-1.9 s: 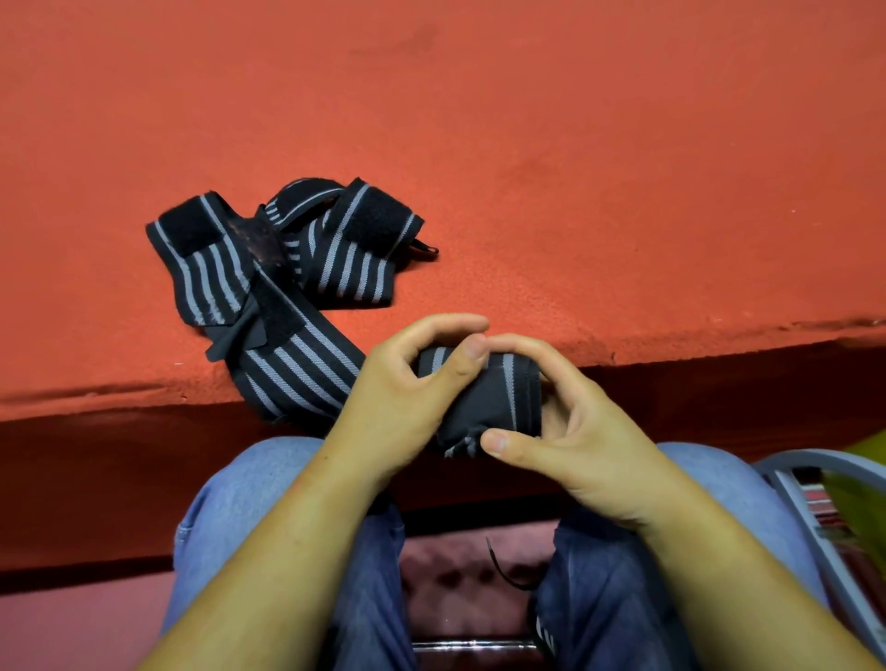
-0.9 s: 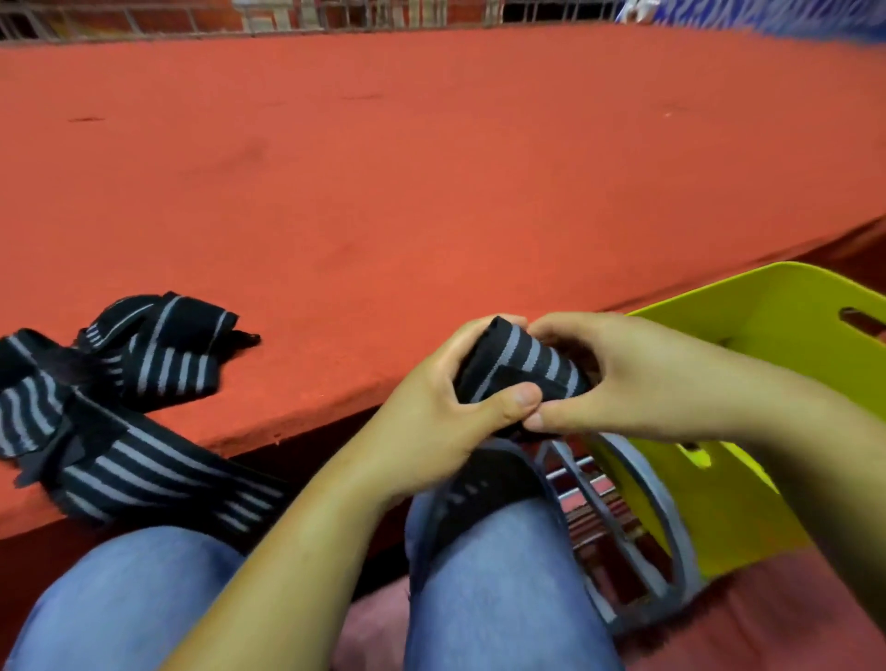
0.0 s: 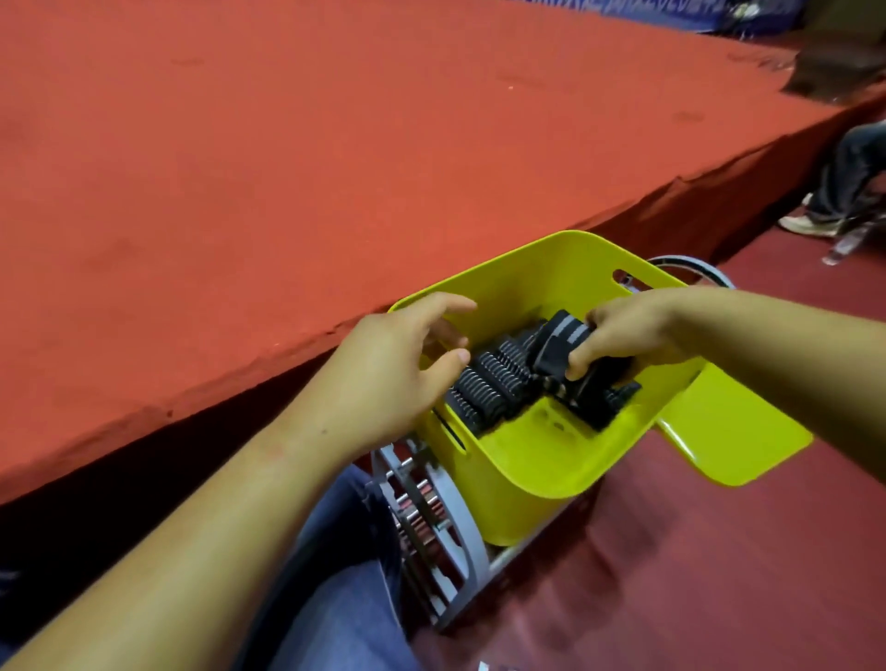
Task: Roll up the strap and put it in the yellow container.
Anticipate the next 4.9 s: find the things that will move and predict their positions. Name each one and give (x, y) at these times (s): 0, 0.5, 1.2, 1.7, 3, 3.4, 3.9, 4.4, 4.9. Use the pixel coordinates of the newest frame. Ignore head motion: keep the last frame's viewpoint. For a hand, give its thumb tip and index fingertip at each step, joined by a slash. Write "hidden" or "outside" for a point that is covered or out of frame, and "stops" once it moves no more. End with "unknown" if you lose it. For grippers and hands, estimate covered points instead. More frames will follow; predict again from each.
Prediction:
rolled black strap with grey stripes: (570, 351) (562, 397) (555, 405) (527, 401) hidden hidden hidden hidden hidden
left hand: (466, 355)/(480, 308) (461, 353)/(478, 334) (458, 353)/(478, 345) (411, 347)/(423, 334) outside outside outside outside outside
right hand: (572, 378)/(579, 363) (555, 420)/(563, 401) (551, 420)/(591, 397) (476, 309)/(498, 319) outside outside outside outside outside

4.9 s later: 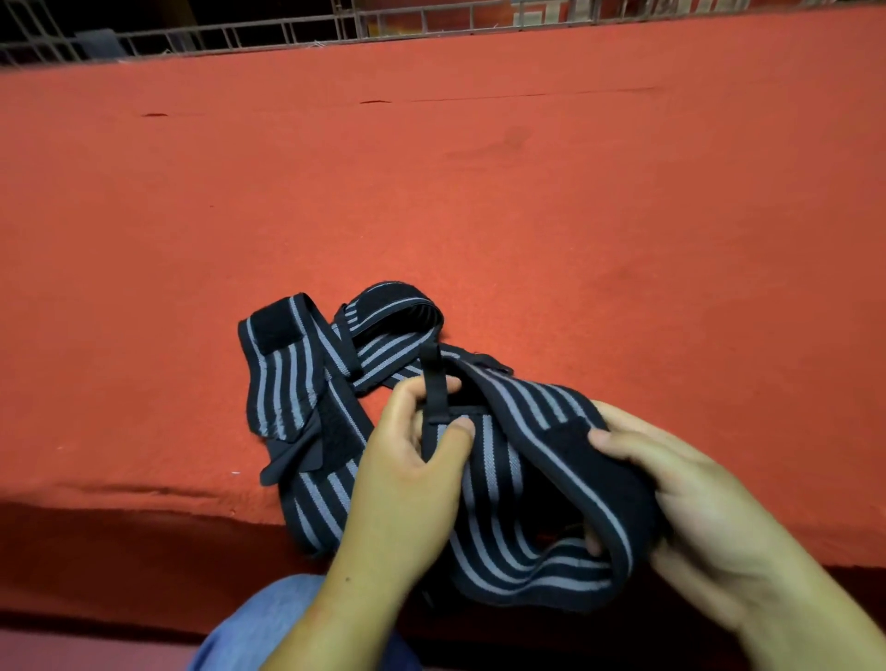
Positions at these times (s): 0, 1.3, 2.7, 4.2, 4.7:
black strap with grey stripes: (547, 491) (617, 549) (465, 545) (616, 473) (663, 466)
black strap with grey stripes: (325, 484) (325, 484) (325, 484) (498, 443) (551, 446)
black strap with grey stripes: (285, 367) (285, 367) (285, 367) (348, 413) (319, 406)
left hand: (466, 416)/(471, 386) (533, 539)/(557, 529) (286, 505)/(326, 437) (288, 425)/(309, 360) (453, 448)/(454, 390)
right hand: (586, 442)/(544, 413) (630, 411)/(583, 445) (471, 489)/(419, 502) (616, 402)/(579, 403) (656, 387)/(624, 376)

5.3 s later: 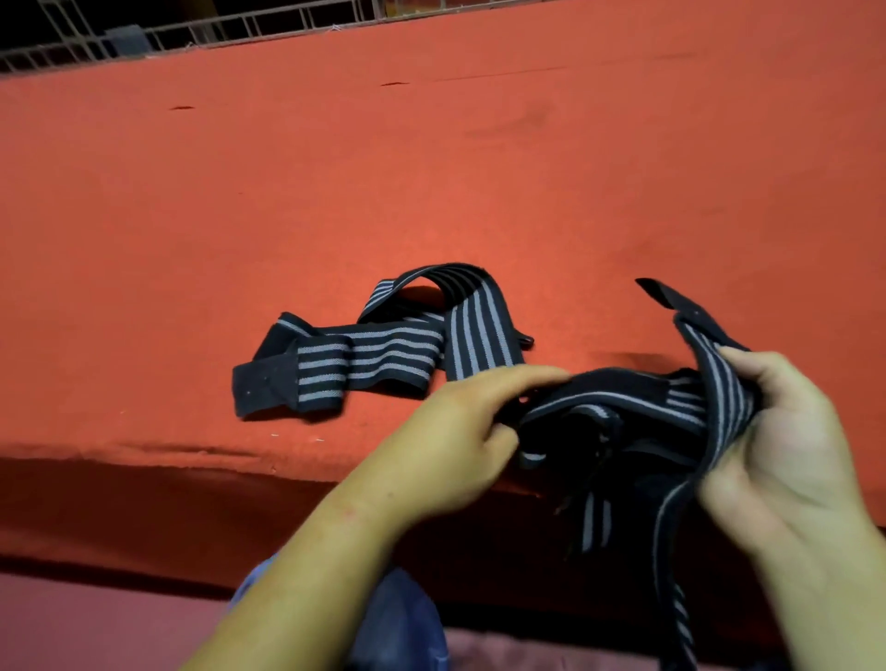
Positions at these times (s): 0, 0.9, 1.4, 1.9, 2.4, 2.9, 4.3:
black strap with grey stripes: (709, 429) (724, 502) (678, 478) (685, 453) (654, 496) (666, 509) (678, 464)
black strap with grey stripes: (595, 412) (645, 404) (601, 404) (546, 412) (614, 376) (592, 388) (500, 424)
left hand: (493, 430)/(555, 374) (564, 449)/(586, 383) (498, 370)/(503, 371) (431, 337)/(460, 358) (513, 440)/(562, 369) (556, 452)/(581, 443) (471, 347)/(510, 366)
right hand: (709, 341)/(689, 345) (765, 368)/(745, 387) (758, 335)/(758, 341) (675, 361)/(634, 361) (734, 336)/(703, 320) (713, 341)/(666, 340) (659, 390)/(620, 417)

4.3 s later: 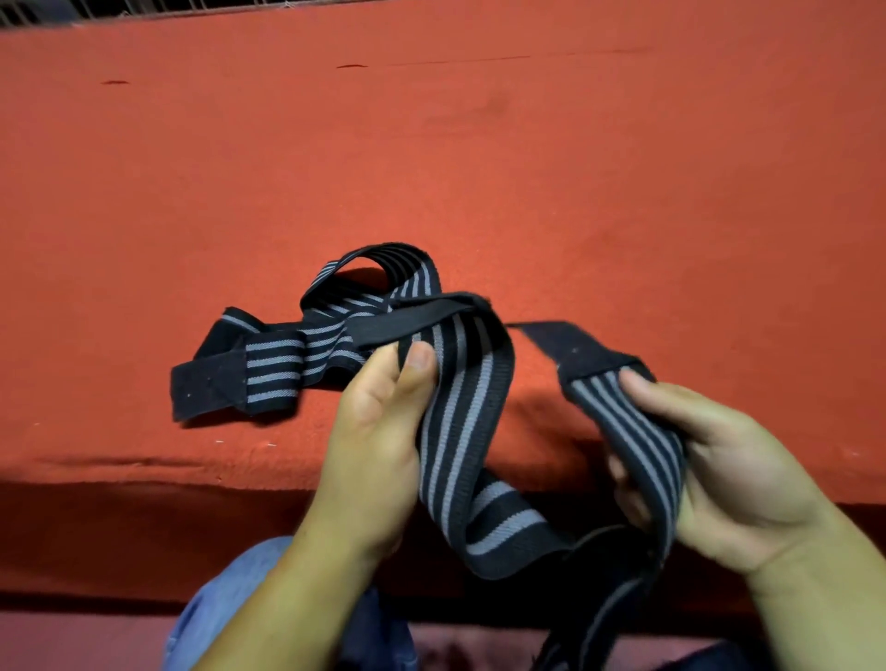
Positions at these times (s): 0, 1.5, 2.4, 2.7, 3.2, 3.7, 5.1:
black strap with grey stripes: (644, 457) (538, 445) (535, 441) (543, 438) (517, 493) (500, 490) (499, 482)
black strap with grey stripes: (464, 422) (525, 452) (521, 462) (530, 459) (513, 507) (496, 503) (496, 496)
left hand: (432, 341)/(473, 361) (496, 374)/(486, 402) (508, 394)/(498, 432) (524, 403)/(477, 416) (528, 405)/(509, 418) (513, 415)/(477, 331) (471, 371)/(457, 317)
right hand: (625, 381)/(586, 410) (579, 366)/(514, 360) (519, 405)/(497, 389) (553, 393)/(505, 391) (497, 427)/(458, 434) (493, 447)/(454, 444) (505, 426)/(485, 466)

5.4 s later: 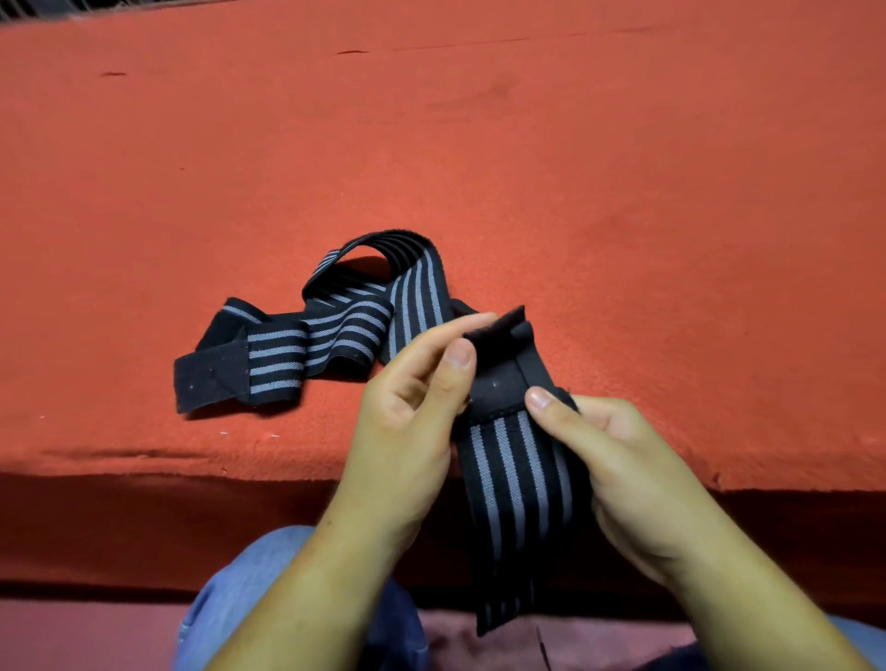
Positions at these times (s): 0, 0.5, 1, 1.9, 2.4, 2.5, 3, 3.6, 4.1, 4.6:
black strap with grey stripes: (515, 463) (513, 477) (508, 470) (512, 462) (529, 455) (528, 451) (546, 434) (576, 418) (562, 420) (541, 427)
black strap with grey stripes: (515, 477) (513, 484) (505, 481) (512, 472) (529, 461) (528, 461) (543, 448) (573, 439) (562, 436) (541, 445)
left hand: (471, 336)/(495, 321) (501, 376)/(500, 365) (505, 382)/(501, 365) (494, 373)/(494, 343) (515, 406)/(533, 362) (512, 403)/(534, 361) (532, 409)/(520, 334) (552, 431)/(576, 459) (529, 385)/(530, 363) (511, 394)/(517, 368)
right hand: (527, 394)/(500, 434) (519, 409)/(501, 447) (510, 410)/(479, 423) (522, 399)/(484, 443) (547, 382)/(491, 391) (562, 379)/(493, 388) (555, 374)/(503, 375) (618, 344)/(571, 334) (578, 365)/(533, 351) (553, 374)/(517, 354)

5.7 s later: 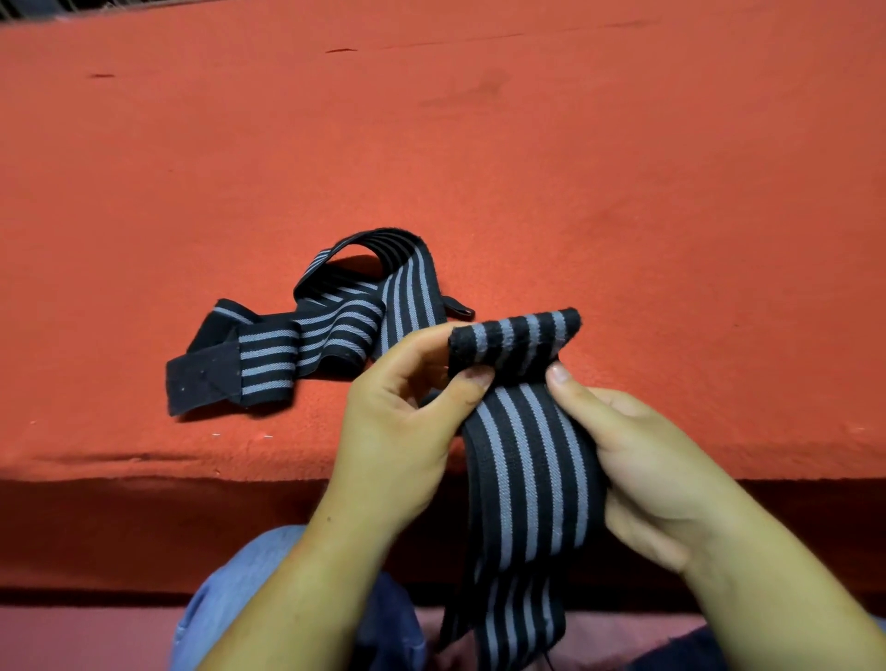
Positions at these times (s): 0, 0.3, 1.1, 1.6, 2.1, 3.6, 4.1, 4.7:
black strap with grey stripes: (526, 422) (537, 421) (525, 407) (530, 409) (531, 408) (534, 408) (526, 402) (543, 410)
left hand: (487, 373)/(486, 340) (488, 378)/(502, 352) (492, 377)/(494, 356) (495, 384)/(503, 360) (494, 378)/(499, 341) (509, 396)/(506, 357) (496, 383)/(487, 328) (511, 422)/(521, 365)
right hand: (543, 373)/(487, 410) (603, 328)/(488, 380) (541, 376)/(492, 386) (542, 367)/(484, 395) (566, 344)/(489, 379) (542, 368)/(508, 360) (562, 347)/(486, 390) (567, 376)/(522, 382)

